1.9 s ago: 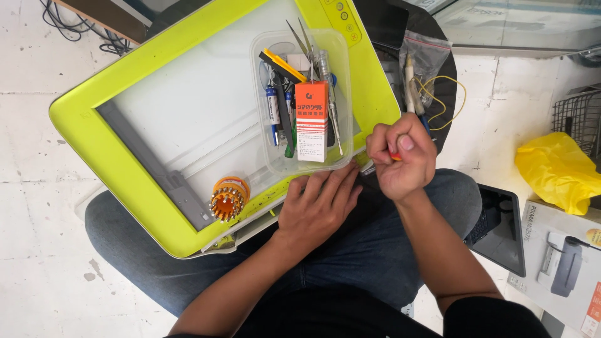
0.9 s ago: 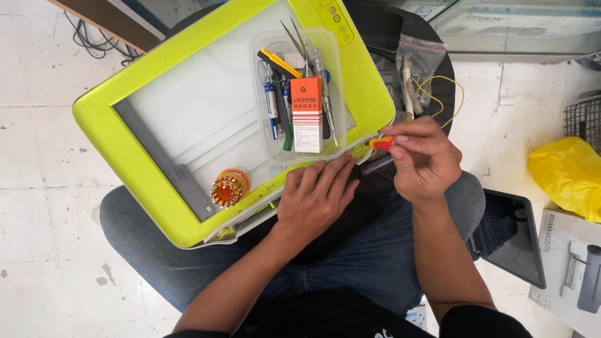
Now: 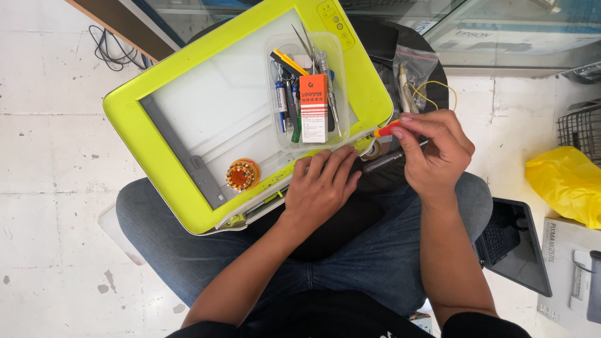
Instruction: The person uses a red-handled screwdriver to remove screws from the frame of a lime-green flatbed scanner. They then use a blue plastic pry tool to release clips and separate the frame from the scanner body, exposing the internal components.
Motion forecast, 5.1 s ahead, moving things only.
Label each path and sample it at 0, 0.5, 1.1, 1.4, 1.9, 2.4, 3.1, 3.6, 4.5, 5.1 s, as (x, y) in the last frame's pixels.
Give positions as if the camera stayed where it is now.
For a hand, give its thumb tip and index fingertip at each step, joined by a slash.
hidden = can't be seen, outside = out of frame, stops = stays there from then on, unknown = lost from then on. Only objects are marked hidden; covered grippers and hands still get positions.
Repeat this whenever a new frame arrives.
red-handled screwdriver: (384, 131) (381, 142) (387, 145) (383, 153) (391, 149) (392, 157) (397, 144) (394, 102) (381, 114) (381, 114)
large screwdriver with translucent gray handle: (383, 161) (383, 161) (383, 161) (383, 161) (383, 161) (383, 161) (383, 161) (383, 161) (385, 167) (454, 133)
lime-green flatbed scanner: (247, 106) (249, 109) (250, 113) (251, 114) (250, 115) (252, 117) stops
left hand: (358, 171)/(354, 152) (359, 172)/(353, 155) (359, 176)/(353, 157) (360, 175)/(353, 157) (359, 176)/(353, 157) (359, 176)/(353, 157) (359, 176)/(354, 157) (360, 177)/(354, 158) stops
right hand: (395, 124)/(403, 118) (390, 131)/(392, 124) (395, 131)/(393, 118) (389, 129)/(384, 119) (391, 127)/(396, 114) (385, 135)/(393, 124) (400, 132)/(409, 103) (406, 98)/(419, 86) (395, 171)/(391, 157) (444, 133)/(449, 125)

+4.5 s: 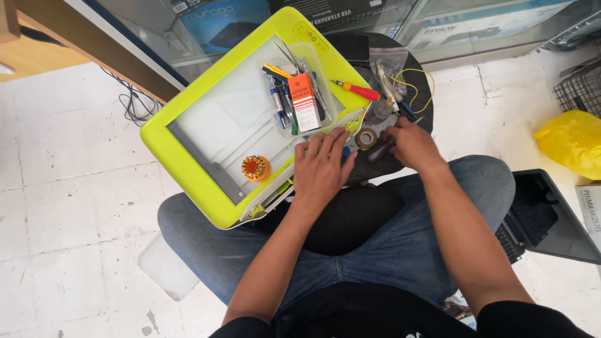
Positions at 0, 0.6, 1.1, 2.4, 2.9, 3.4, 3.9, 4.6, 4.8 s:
large screwdriver with translucent gray handle: (382, 148) (422, 90) (422, 88) (428, 88) (419, 89) (416, 89) (421, 88) (426, 88) (417, 90)
right hand: (393, 151)/(386, 139) (415, 94)/(418, 88) (415, 91)/(417, 86) (422, 89)/(423, 84) (410, 92)/(414, 89) (407, 92)/(411, 91) (414, 89)/(416, 87) (424, 87)/(422, 83) (417, 89)/(415, 85)

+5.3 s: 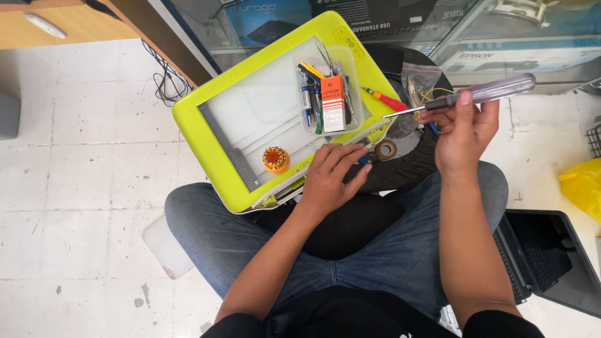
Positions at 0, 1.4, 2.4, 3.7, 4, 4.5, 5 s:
large screwdriver with translucent gray handle: (465, 98) (386, 147) (378, 149) (423, 144) (431, 144) (431, 144) (454, 136)
left hand: (369, 163)/(366, 149) (357, 171)/(346, 138) (330, 164)/(348, 138) (328, 170)/(346, 143) (334, 170)/(352, 157) (336, 168)/(354, 151) (335, 179)/(341, 157)
right hand: (465, 93)/(465, 85) (368, 147)/(377, 138) (363, 150)/(370, 140) (404, 146)/(418, 134) (416, 145)/(432, 133) (415, 146)/(431, 134) (444, 134)/(461, 124)

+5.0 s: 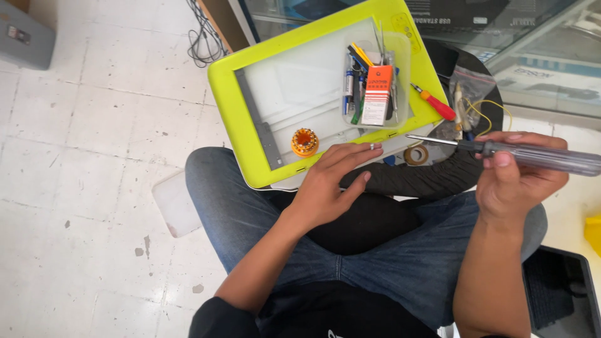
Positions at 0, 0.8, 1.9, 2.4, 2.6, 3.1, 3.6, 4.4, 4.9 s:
large screwdriver with translucent gray handle: (507, 153) (467, 143) (344, 186) (343, 190) (335, 194) (326, 193) (344, 183) (332, 189) (336, 188)
lime-green flatbed scanner: (321, 90) (321, 96) (309, 98) (311, 99) (311, 99) (309, 100) stops
left hand: (367, 173)/(380, 152) (276, 142)/(268, 146) (286, 194)/(277, 176) (283, 184)/(280, 178) (284, 180)/(280, 175) (279, 181)/(279, 176) (275, 182)/(276, 179) stops
right hand: (497, 149)/(516, 142) (461, 139)/(483, 130) (329, 191)/(342, 178) (323, 195)/(336, 182) (316, 197)/(328, 184) (309, 196)/(318, 184) (331, 188)/(342, 172) (315, 195)/(326, 180) (319, 193)/(330, 180)

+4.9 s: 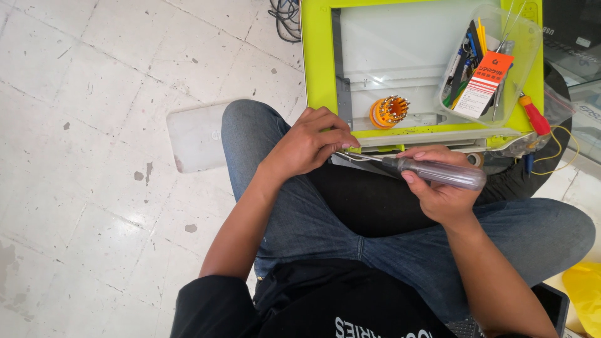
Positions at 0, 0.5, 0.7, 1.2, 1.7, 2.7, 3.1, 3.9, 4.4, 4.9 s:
red-handled screwdriver: (533, 114) (533, 114) (533, 114) (533, 114) (533, 114) (533, 114) (534, 106) outside outside outside
large screwdriver with translucent gray handle: (423, 170) (467, 158) (458, 152) (458, 150) (546, 159) (561, 144) (562, 130) outside outside outside
clear plastic tub of tools: (487, 67) (487, 67) (487, 67) (487, 67) (487, 67) (487, 67) (487, 67) (487, 67) (581, 65) (581, 96)
lime-green flatbed scanner: (422, 66) (420, 65) (421, 64) (422, 64) (425, 65) (443, 63) (446, 65) (423, 67) stops
left hand: (350, 145)/(355, 145) (347, 143)/(357, 144) (345, 142)/(358, 142) (349, 144)/(364, 127) (353, 143)/(361, 120) (405, 155)/(412, 146) (409, 160)/(417, 152) (457, 52)/(458, 34) (539, 55)/(540, 30) (552, 89)/(554, 64)
right hand: (400, 170)/(418, 159) (451, 159)/(473, 146) (442, 150)/(465, 142) (439, 148)/(462, 139) (533, 156)/(554, 150) (529, 135)/(550, 132) (528, 120)/(553, 114) outside outside outside

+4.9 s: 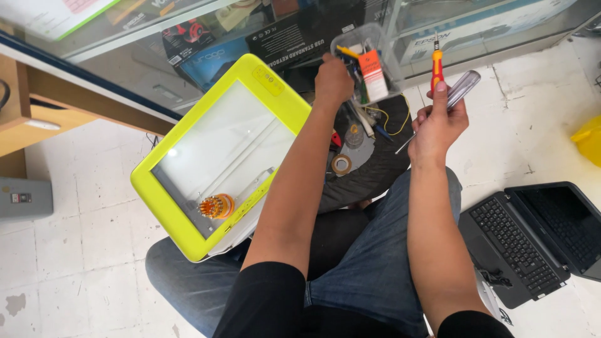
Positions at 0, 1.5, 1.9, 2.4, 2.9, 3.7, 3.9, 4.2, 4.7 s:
red-handled screwdriver: (437, 69) (365, 122) (281, 194) (224, 213) (282, 174) (382, 152) (383, 154) (384, 155) (396, 145)
large screwdriver with translucent gray handle: (451, 97) (368, 135) (283, 183) (215, 204) (286, 160) (388, 139) (389, 142) (390, 143) (409, 135)
clear plastic tub of tools: (367, 65) (352, 98) stops
orange screwdriver bit holder: (217, 207) (217, 207) (217, 207) (209, 211) (256, 171) (370, 150) (371, 150) (372, 151) (364, 155)
left hand: (346, 76)/(332, 62) (207, 204)/(201, 187) (202, 193)/(201, 189) (202, 199)/(200, 190) (197, 193)/(194, 189) (290, 199)/(296, 192) (347, 175)/(345, 169) (347, 161)/(343, 154) (300, 237)/(296, 229)
right hand: (443, 84)/(437, 92) (378, 105)/(374, 105) (261, 212)/(275, 190) (209, 222)/(212, 199) (252, 181)/(267, 158) (365, 157)/(385, 147) (367, 157)/(387, 147) (368, 158)/(386, 148) (373, 142)/(392, 143)

